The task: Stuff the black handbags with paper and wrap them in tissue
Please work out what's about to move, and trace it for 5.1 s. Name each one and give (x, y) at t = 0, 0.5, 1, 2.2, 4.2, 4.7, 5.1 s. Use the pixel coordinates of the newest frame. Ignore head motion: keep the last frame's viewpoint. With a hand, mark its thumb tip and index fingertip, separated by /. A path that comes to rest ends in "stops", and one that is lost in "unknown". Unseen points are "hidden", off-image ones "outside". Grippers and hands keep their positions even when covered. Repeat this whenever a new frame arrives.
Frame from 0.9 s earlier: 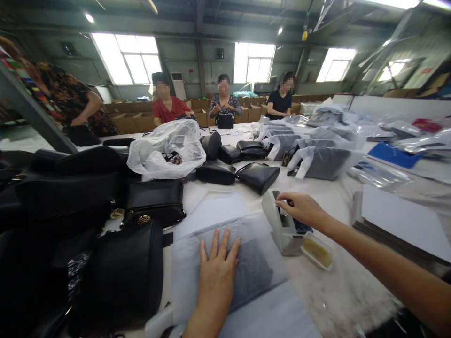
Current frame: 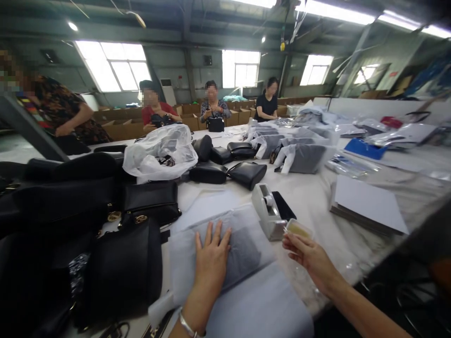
black handbag wrapped in white tissue: (227, 252) (225, 250) (222, 252) (223, 250) (312, 161) (306, 167) (306, 167)
black handbag with gold zippers: (247, 175) (247, 175) (247, 175) (247, 175) (247, 175) (246, 174) (247, 160)
left hand: (225, 243)/(231, 229) (223, 242)/(228, 225) (200, 234)/(200, 214) (208, 229)/(210, 214) unknown
right hand: (289, 234)/(283, 236) (288, 240)/(285, 243) (220, 241)/(222, 240) (228, 247)/(218, 231) (304, 157)/(302, 151) (255, 161)/(258, 160) (259, 155)/(254, 160)

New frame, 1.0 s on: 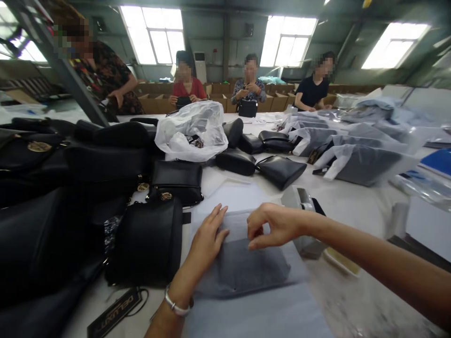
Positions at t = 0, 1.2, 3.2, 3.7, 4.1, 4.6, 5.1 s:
black handbag wrapped in white tissue: (248, 256) (250, 255) (381, 172) (369, 178) stops
black handbag with gold zippers: (281, 172) (281, 172) (281, 172) (280, 171) (291, 155) (259, 243) (275, 272)
left hand: (224, 229)/(228, 207) (236, 226)/(239, 210) unknown
right hand: (254, 250)/(254, 247) (257, 254)/(247, 233) (368, 164)/(366, 155) (295, 158)/(299, 157) (307, 152)/(298, 157) (284, 226)/(267, 224) (363, 268)/(324, 239)

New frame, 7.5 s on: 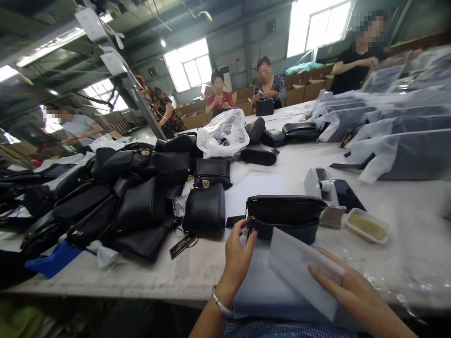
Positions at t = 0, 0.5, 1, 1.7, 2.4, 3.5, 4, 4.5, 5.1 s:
black handbag with gold zippers: (285, 219) (285, 221) (282, 213) (282, 213) (285, 217) (285, 218) (256, 223) (284, 218) (278, 212)
small white tissue sheet: (304, 270) (259, 254) (254, 255) (257, 255) (256, 246) (257, 237) (250, 246) (255, 252) (251, 247)
left hand: (254, 231)/(248, 222) (248, 239)/(244, 230) (233, 235)/(232, 231) (256, 241)/(257, 246) (253, 245)/(259, 244) (251, 256)/(249, 232) (252, 258)/(250, 237) (260, 254)/(256, 245) (262, 245)/(256, 240)
right hand: (309, 268)/(303, 250) (261, 232)/(252, 235) (259, 236)/(254, 234) (279, 235)/(260, 239) (256, 244)/(259, 246) (255, 247)/(258, 251) unknown

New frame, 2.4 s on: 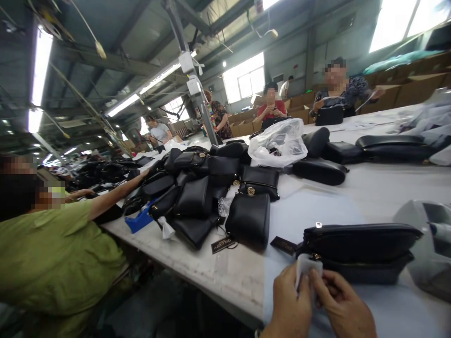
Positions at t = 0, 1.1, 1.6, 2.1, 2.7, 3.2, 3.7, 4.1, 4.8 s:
black handbag with gold zippers: (359, 252) (359, 253) (315, 247) (358, 253) (347, 242) (343, 242) (344, 244) (345, 241) (342, 240)
small white tissue sheet: (309, 273) (310, 264) (303, 270) (307, 281) (302, 272) (303, 274) stops
left hand: (307, 270)/(313, 273) (299, 284)/(298, 254) (306, 284)/(302, 260) (315, 284)/(309, 272) (319, 275)/(307, 267) (316, 273)/(307, 267) (315, 274)/(309, 268) (315, 273)/(311, 270) (313, 274)/(311, 263)

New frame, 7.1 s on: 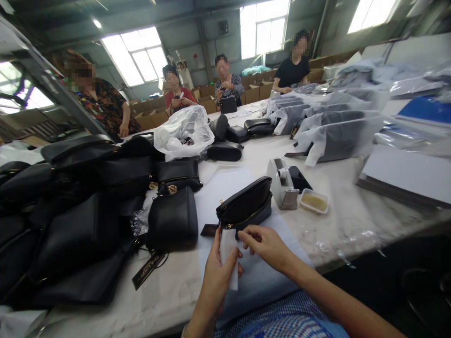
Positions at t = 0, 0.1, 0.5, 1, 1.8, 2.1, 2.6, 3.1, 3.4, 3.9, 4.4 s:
left hand: (238, 244)/(219, 227) (237, 244)/(219, 227) (237, 242)/(219, 226) (237, 242)/(219, 226) (235, 244)/(218, 226) (231, 245)/(223, 226) (235, 243)/(219, 227) (236, 244)/(223, 226) (234, 245)/(223, 228) (232, 267)/(221, 252) (229, 265)/(219, 252)
right hand: (242, 230)/(245, 240) (267, 212)/(267, 213) (291, 185)/(290, 186) (291, 200)/(292, 203) (229, 234)/(236, 244) (231, 234)/(244, 248) (228, 235)/(235, 253) (236, 272)/(235, 271) (234, 276)/(236, 288) (257, 243)/(254, 242) (291, 184)/(290, 185)

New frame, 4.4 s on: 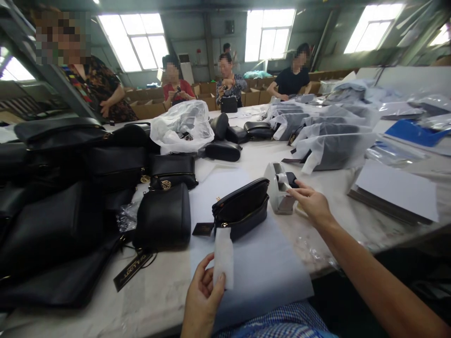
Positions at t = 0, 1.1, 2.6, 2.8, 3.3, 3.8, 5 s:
black handbag with gold zippers: (242, 208) (242, 208) (242, 213) (243, 216) (244, 214) (243, 219) (231, 219)
small white tissue sheet: (223, 257) (222, 258) (219, 242) (219, 242) (220, 253) (222, 268) (185, 258)
black handbag with gold charm: (162, 218) (162, 218) (162, 218) (162, 218) (144, 212) (138, 220) (138, 220)
left hand: (224, 270)/(213, 255) (222, 274)/(213, 253) (226, 247)/(202, 220) (226, 249)/(211, 213) (175, 221)/(166, 209) (216, 236)/(200, 212) (234, 249)/(234, 218)
right hand: (289, 190)/(288, 190) (230, 271)/(237, 286) (255, 205)/(238, 183) (259, 213)/(236, 194) (262, 212)/(238, 198) (262, 212)/(241, 201) (278, 232)/(267, 216)

